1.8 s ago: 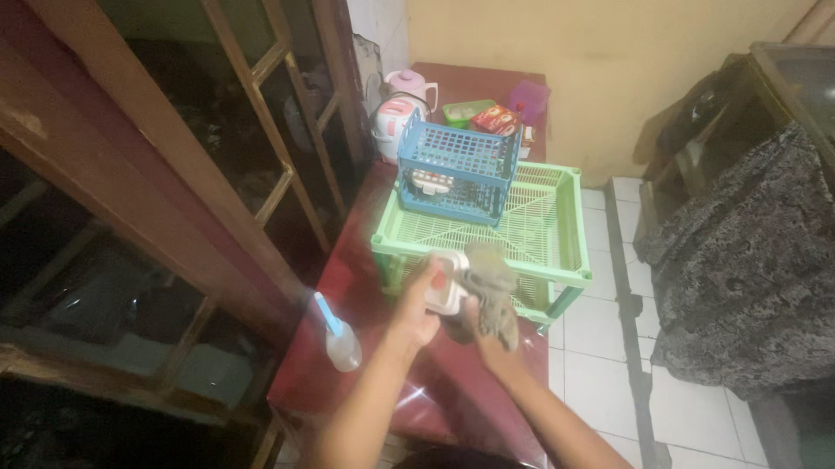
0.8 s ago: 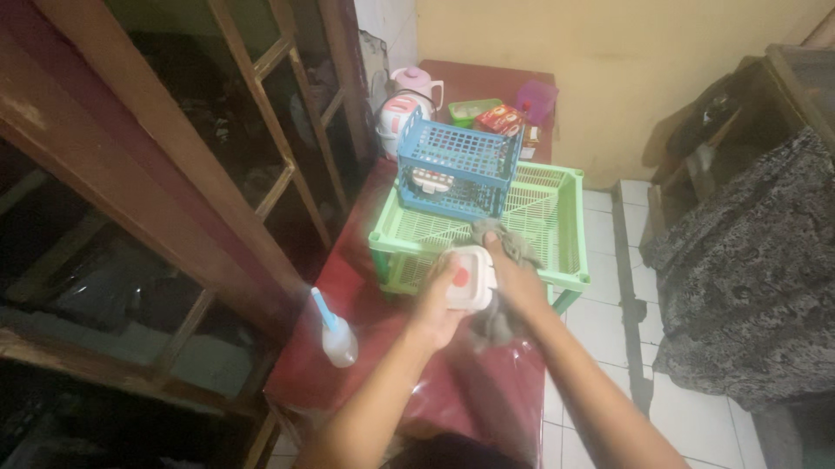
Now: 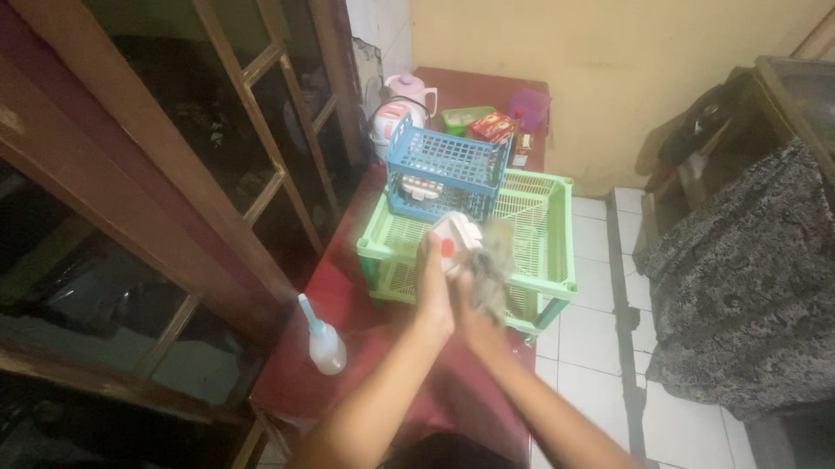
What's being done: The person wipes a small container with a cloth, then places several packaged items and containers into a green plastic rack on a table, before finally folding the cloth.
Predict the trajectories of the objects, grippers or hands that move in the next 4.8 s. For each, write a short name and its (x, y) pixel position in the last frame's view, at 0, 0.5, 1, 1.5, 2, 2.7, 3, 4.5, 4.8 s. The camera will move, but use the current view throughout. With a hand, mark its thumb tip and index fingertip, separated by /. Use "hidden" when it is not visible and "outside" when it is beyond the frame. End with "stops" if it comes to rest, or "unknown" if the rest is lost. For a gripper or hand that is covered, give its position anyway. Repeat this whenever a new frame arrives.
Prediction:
small white container with red dot: (455, 244) (457, 258) (467, 280) (452, 274) (444, 269) (421, 269) (417, 274) (424, 263) (434, 265)
gray-green cloth: (491, 271) (501, 260) (507, 282) (488, 282) (476, 274) (447, 269) (448, 283) (477, 311) (484, 277)
left hand: (432, 237)/(448, 230) (434, 250)/(449, 240) (462, 264)/(453, 245) (436, 254)/(448, 247) (423, 248)/(443, 244) (429, 256)/(432, 248) (424, 260)/(428, 253) (405, 243)/(408, 241) (415, 246)/(432, 241)
right hand: (467, 277)/(478, 256) (492, 260)/(488, 247) (482, 273)/(490, 252) (483, 257)/(472, 252) (471, 255)/(476, 243) (435, 285)/(435, 253) (444, 290)/(446, 250) (484, 283)/(482, 267) (481, 264)/(469, 250)

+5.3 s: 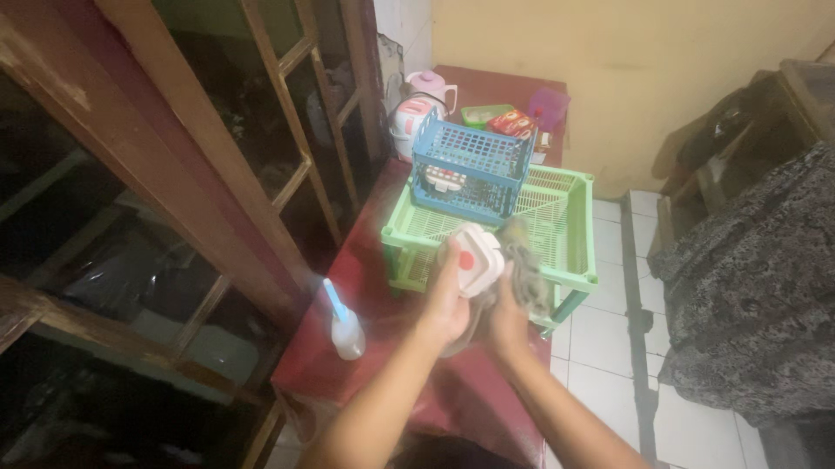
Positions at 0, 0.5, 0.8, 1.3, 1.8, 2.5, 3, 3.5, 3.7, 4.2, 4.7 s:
small white container with red dot: (474, 259) (472, 256) (481, 269) (452, 258) (468, 266) (456, 281) (461, 279) (457, 273) (457, 268) (466, 268) (475, 259)
gray-green cloth: (522, 275) (517, 281) (486, 328) (525, 281) (504, 270) (479, 279) (482, 287) (483, 286) (499, 306) (509, 296) (539, 287)
left hand: (453, 240)/(468, 231) (449, 239)/(459, 234) (468, 250)/(470, 242) (437, 240)/(441, 236) (452, 253)/(461, 233) (447, 255)/(454, 248) (448, 251)/(454, 250) (448, 250)/(456, 246) (438, 250)/(448, 246) (449, 244)/(460, 241) (452, 240)/(467, 236)
right hand: (513, 261)/(493, 245) (514, 260)/(484, 245) (511, 249)/(483, 249) (509, 264)/(521, 255) (480, 264)/(481, 246) (470, 290)/(469, 263) (469, 296)/(460, 269) (476, 302)/(463, 273) (488, 296)/(473, 264) (494, 289)/(481, 253) (528, 257)/(526, 251)

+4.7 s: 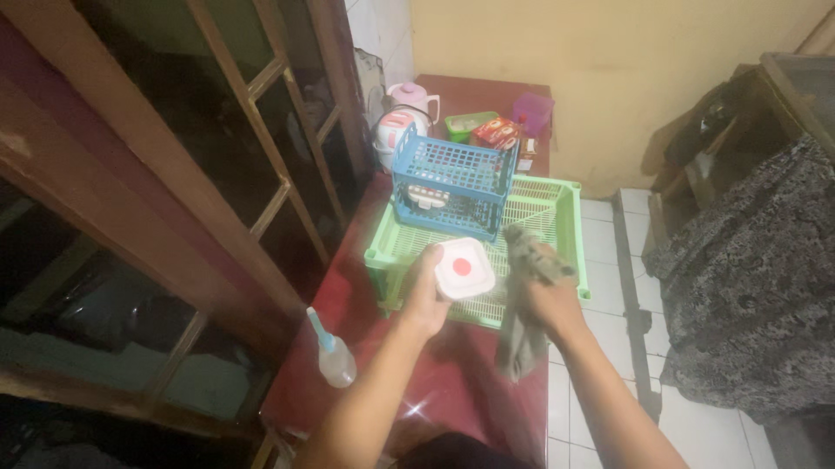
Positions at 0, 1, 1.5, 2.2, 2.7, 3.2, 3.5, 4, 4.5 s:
small white container with red dot: (463, 268) (488, 283) (489, 260) (479, 225) (481, 215) (487, 212) (484, 206) (482, 201) (472, 198)
gray-green cloth: (528, 293) (497, 330) (498, 319) (502, 289) (501, 285) (498, 279) (500, 277) (500, 278) (509, 289)
left hand: (440, 251)/(455, 245) (481, 280)/(477, 239) (473, 260)/(469, 240) (468, 221)/(470, 221) (474, 206)/(460, 204) (476, 197)/(468, 198) (467, 192)/(465, 198) (479, 190)/(454, 192) (477, 207)/(472, 206)
right hand: (516, 264)/(514, 257) (500, 268)/(489, 265) (495, 271)/(490, 258) (503, 250)/(499, 244) (505, 253)/(499, 246) (499, 249)/(491, 241) (497, 246)/(489, 238) (498, 244)/(490, 236) (507, 255)/(499, 251)

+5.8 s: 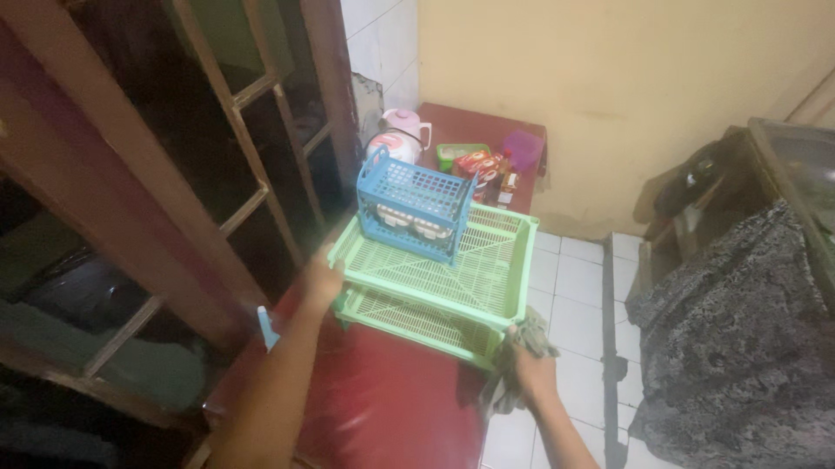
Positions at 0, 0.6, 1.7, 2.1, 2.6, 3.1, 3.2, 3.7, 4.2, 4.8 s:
small white container with red dot: (429, 231) (426, 242) (418, 227) (425, 216) (424, 213) stops
gray-green cloth: (517, 362) (531, 344) (534, 263) (531, 238) (519, 221) (531, 230) (531, 237) (520, 238) (502, 250) (511, 248)
green plastic rack: (437, 275) (437, 282) (454, 257) (463, 239) (460, 229) stops
small blue plastic rack: (415, 206) (404, 220) (403, 216) (416, 205) (415, 203) stops
left hand: (340, 263)/(330, 246) (339, 299)/(321, 283) (373, 321)/(348, 318) (422, 313)/(393, 318) (435, 307)/(410, 314) (466, 312)/(447, 328) (489, 313)/(470, 320) (506, 310)/(483, 320) (480, 328)/(467, 329) (484, 304)/(480, 298)
right hand: (515, 330)/(514, 333) (529, 318)/(525, 315) (525, 248)/(517, 247) (517, 218)/(510, 220) (506, 206)/(497, 203) (513, 229)/(505, 229) (512, 236)/(506, 237) (499, 221)/(492, 226) (487, 226)/(483, 221) (510, 243)/(507, 246)

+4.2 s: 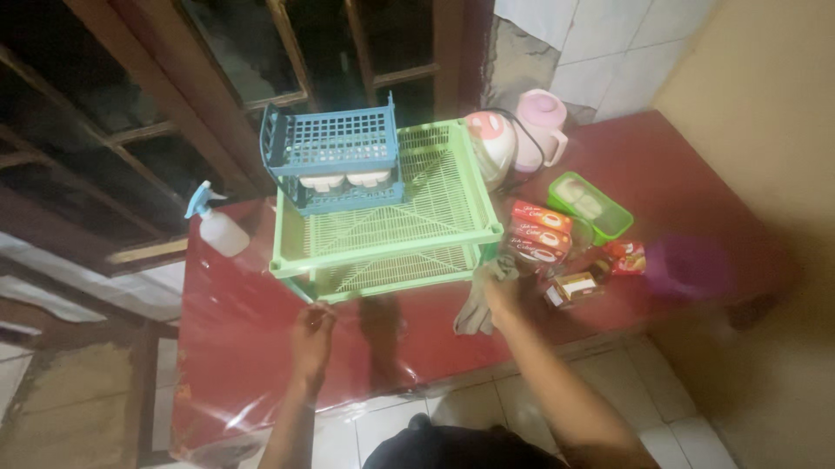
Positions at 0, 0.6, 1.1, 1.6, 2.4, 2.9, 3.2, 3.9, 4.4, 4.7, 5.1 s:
yellow-brown box: (571, 288) (571, 288) (579, 290) (581, 292) (536, 247) (453, 164) (440, 150) (438, 146) (430, 150) stops
left hand: (331, 316)/(328, 307) (407, 320)/(413, 313) (540, 303)/(541, 288) (588, 316)/(597, 299) (530, 252)/(513, 236) (440, 185)/(432, 160) (431, 195)/(424, 167) (430, 200)/(422, 181) (472, 202)/(468, 185) (532, 225)/(533, 214) (556, 249)/(550, 236)
right hand: (492, 266)/(506, 259) (514, 307)/(520, 309) (595, 300)/(596, 287) (601, 309)/(590, 295) (562, 250)/(559, 226) (463, 176)/(464, 137) (446, 157)/(448, 126) (447, 157)/(442, 115) (495, 170)/(496, 132) (567, 203)/(567, 182) (572, 234)/(572, 209)

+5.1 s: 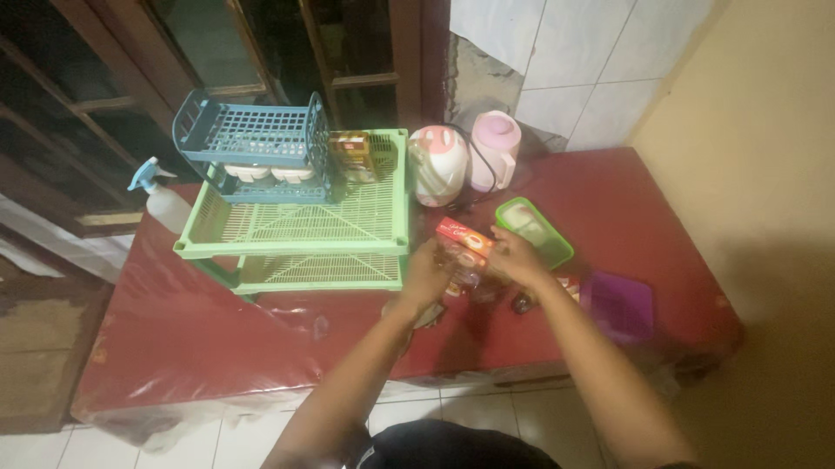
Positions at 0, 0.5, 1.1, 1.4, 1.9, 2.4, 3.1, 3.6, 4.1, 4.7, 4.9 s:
red tea box: (466, 238) (468, 234) (487, 203) (493, 205) (456, 180) (379, 156) (372, 161) (367, 164) (369, 176) stops
left hand: (453, 263)/(449, 249) (471, 285)/(469, 255) (470, 268)/(472, 243) (473, 262)/(474, 236) (436, 169)/(439, 157) (385, 165)/(370, 136) (367, 201)/(365, 190) (387, 222)/(386, 212) (401, 236)/(403, 230) (441, 265)/(444, 255) (447, 276)/(451, 264)
right hand: (488, 252)/(495, 227) (487, 246)/(492, 231) (516, 214)/(518, 204) (529, 217)/(522, 207) (489, 197)/(463, 207) (406, 167)/(418, 133) (385, 166)/(385, 141) (386, 171)/(387, 136) (404, 183)/(412, 145) (459, 257)/(458, 232) (456, 265)/(459, 240)

